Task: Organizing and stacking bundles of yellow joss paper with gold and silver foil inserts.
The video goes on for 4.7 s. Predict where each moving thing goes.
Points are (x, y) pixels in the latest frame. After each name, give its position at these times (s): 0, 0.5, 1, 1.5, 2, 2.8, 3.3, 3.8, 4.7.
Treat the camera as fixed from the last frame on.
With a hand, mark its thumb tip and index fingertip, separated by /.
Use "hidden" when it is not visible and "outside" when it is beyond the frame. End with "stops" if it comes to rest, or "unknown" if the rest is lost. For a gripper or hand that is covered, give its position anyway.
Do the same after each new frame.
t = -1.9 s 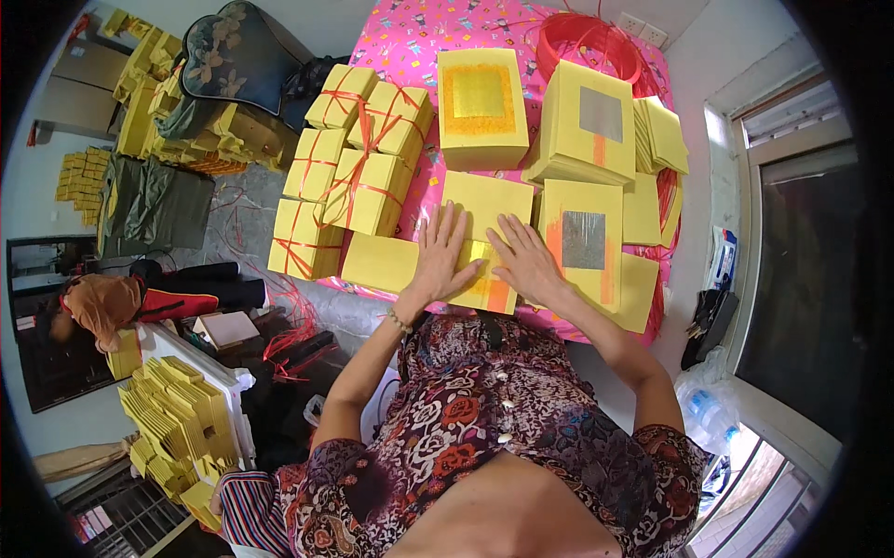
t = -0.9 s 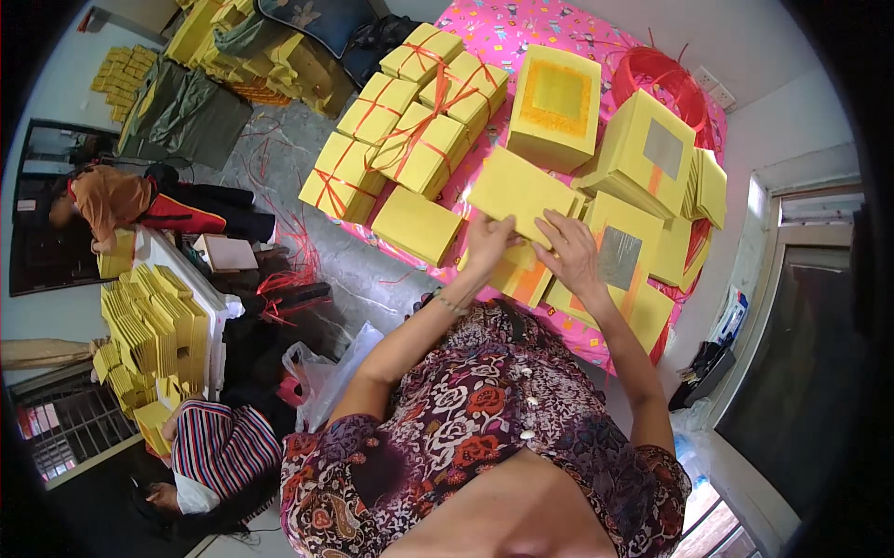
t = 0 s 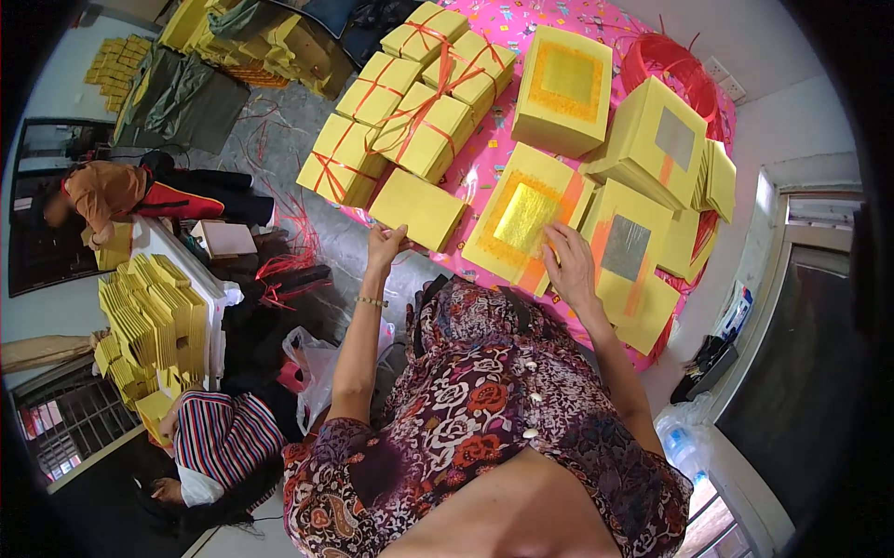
yellow joss paper with gold foil: (525, 218) (525, 218) (525, 218) (525, 218) (542, 221) (549, 222) (551, 216) (567, 208) (568, 174)
left hand: (404, 222)/(400, 227) (409, 222)/(407, 225) (407, 224)/(400, 229) (407, 226)/(386, 220) (479, 259)/(475, 235) (504, 272)/(502, 265) (505, 269)/(500, 262) (521, 263)/(535, 235) (548, 240)/(554, 199)
right hand: (549, 250)/(550, 227) (549, 250)/(551, 228) (549, 250)/(550, 227) (529, 290)/(535, 267) (530, 294)/(539, 279) (536, 276)/(543, 278) (525, 282)/(533, 271) (556, 229)/(561, 227) (546, 172)/(547, 159)

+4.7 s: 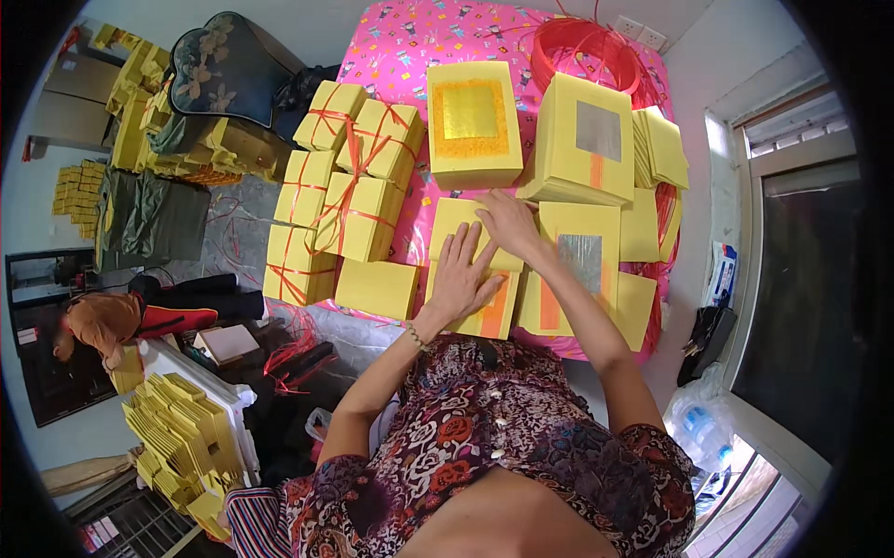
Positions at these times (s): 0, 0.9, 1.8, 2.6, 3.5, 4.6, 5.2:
left hand: (501, 278)/(494, 238) (497, 292)/(487, 247) (493, 298)/(486, 253) stops
right hand: (480, 214)/(479, 199) (477, 216)/(475, 200) (481, 220)/(476, 201) (494, 287)/(495, 252) (495, 291)/(500, 252) (511, 263)/(522, 240) (484, 304)/(489, 258)

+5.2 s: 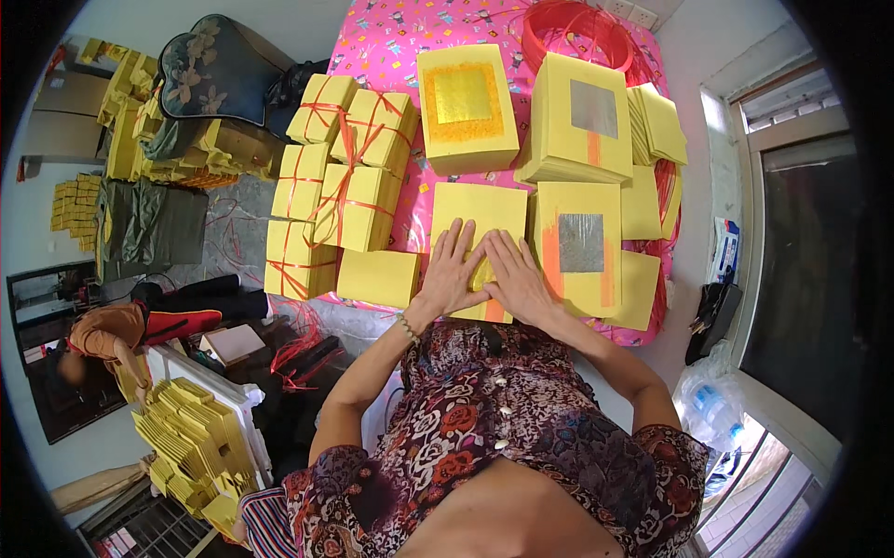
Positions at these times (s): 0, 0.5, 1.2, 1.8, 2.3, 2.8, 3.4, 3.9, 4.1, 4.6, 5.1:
yellow joss paper with gold foil: (479, 218) (481, 217) (478, 216) (477, 210) (382, 281) (382, 274) (382, 270) (381, 270) (375, 277) stops
yellow joss paper with gold foil: (481, 279) (481, 279) (481, 279) (481, 279) (481, 279) (481, 279) (481, 279) (481, 279) (481, 279) (469, 265) (468, 267)
left hand: (493, 291)/(487, 235) (473, 294)/(466, 233) (463, 273)/(448, 226) (471, 227)/(474, 234) (376, 302)/(382, 304) (375, 291)/(379, 290) (374, 284)/(369, 290) (370, 288)/(336, 292) (405, 297)/(385, 283) (467, 311)/(468, 295) (469, 306)/(467, 300)
right hand: (487, 288)/(490, 241) (483, 307)/(492, 244) (493, 271)/(489, 235) (495, 251)/(490, 232) (487, 269)/(481, 248) (498, 269)/(492, 250) (502, 269)/(494, 251) (498, 322)/(499, 292) (501, 318)/(500, 294) (503, 307)/(510, 302) (501, 302)/(508, 298)

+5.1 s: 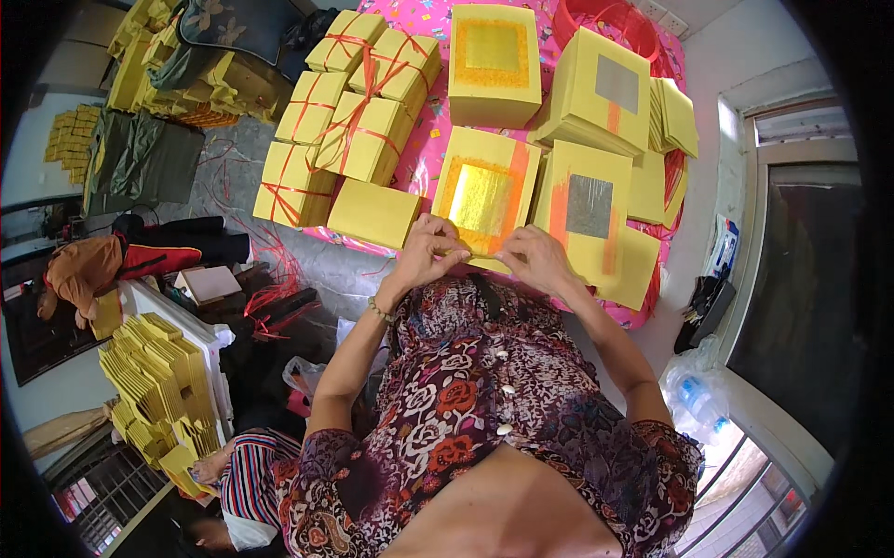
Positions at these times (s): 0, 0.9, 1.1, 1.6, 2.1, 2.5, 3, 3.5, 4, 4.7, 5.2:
yellow joss paper with gold foil: (482, 199) (495, 184) (496, 160) (496, 147) (499, 143) stops
left hand: (466, 257)/(465, 251) (476, 252)/(481, 222) (493, 237)/(495, 197) (503, 216)/(502, 172) (503, 226)/(497, 178) (501, 227)/(498, 180) (499, 227)/(495, 180) (500, 228)/(496, 181) (497, 233)/(493, 186) (493, 241)/(493, 187) (483, 248)/(482, 181)
right hand: (500, 258)/(507, 256) (503, 222)/(509, 218) (514, 176)/(521, 171) (506, 148)/(514, 136) (487, 150)/(488, 137) (485, 151)/(485, 134) (482, 153)/(484, 134) (482, 152)/(484, 132) (484, 154)/(486, 131) (498, 234)/(499, 189) (491, 251)/(500, 192)

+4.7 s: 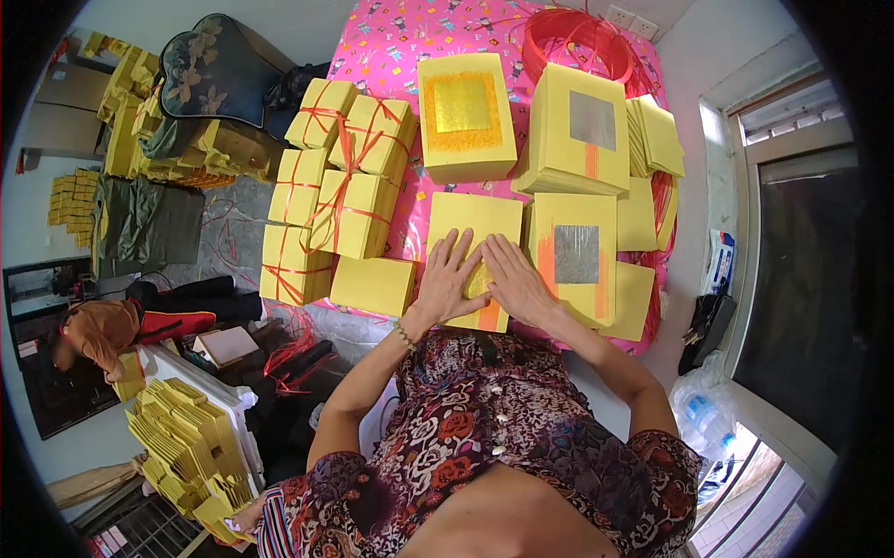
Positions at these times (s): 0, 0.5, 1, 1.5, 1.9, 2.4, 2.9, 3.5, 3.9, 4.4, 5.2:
yellow joss paper with gold foil: (476, 226) (477, 225) (476, 224) (473, 223) (469, 222) (382, 285) (377, 279) stops
left hand: (488, 295)/(481, 243) (479, 303)/(470, 240) (470, 298)/(462, 239) (474, 274)/(468, 265) (475, 236)/(470, 242) (382, 306)/(378, 299) (370, 296)/(360, 294) (373, 296)/(364, 299) (374, 296)/(369, 298) (374, 293)/(372, 300) (372, 295)/(360, 300)
right hand: (492, 287)/(487, 245) (487, 305)/(489, 248) (483, 308)/(484, 249) (496, 264)/(490, 239) (496, 255)/(490, 242) (488, 276)/(482, 259) (501, 276)/(496, 260) stops

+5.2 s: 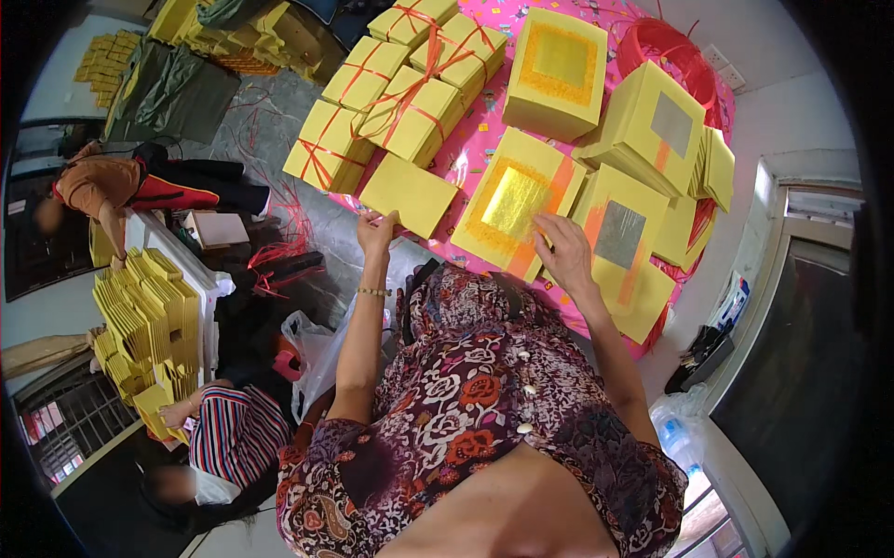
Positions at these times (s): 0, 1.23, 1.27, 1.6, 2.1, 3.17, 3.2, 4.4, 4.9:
yellow joss paper with gold foil: (515, 202) (515, 202) (515, 202) (520, 202) (520, 201) (534, 174) stops
left hand: (394, 212)/(379, 214) (433, 214)/(413, 191) (450, 225)/(437, 200) (482, 267)/(491, 244) (490, 256)/(488, 247) (533, 236)/(545, 197) (536, 233)/(547, 194) (537, 232)/(543, 188) (532, 243)/(535, 193)
right hand: (539, 235)/(540, 219) (515, 278)/(527, 253) (515, 278)/(525, 254) (520, 272)/(526, 268) (522, 261)/(530, 263) (573, 171)/(579, 175) (574, 167)/(581, 171) (538, 153)/(537, 146) (537, 154)/(536, 146)

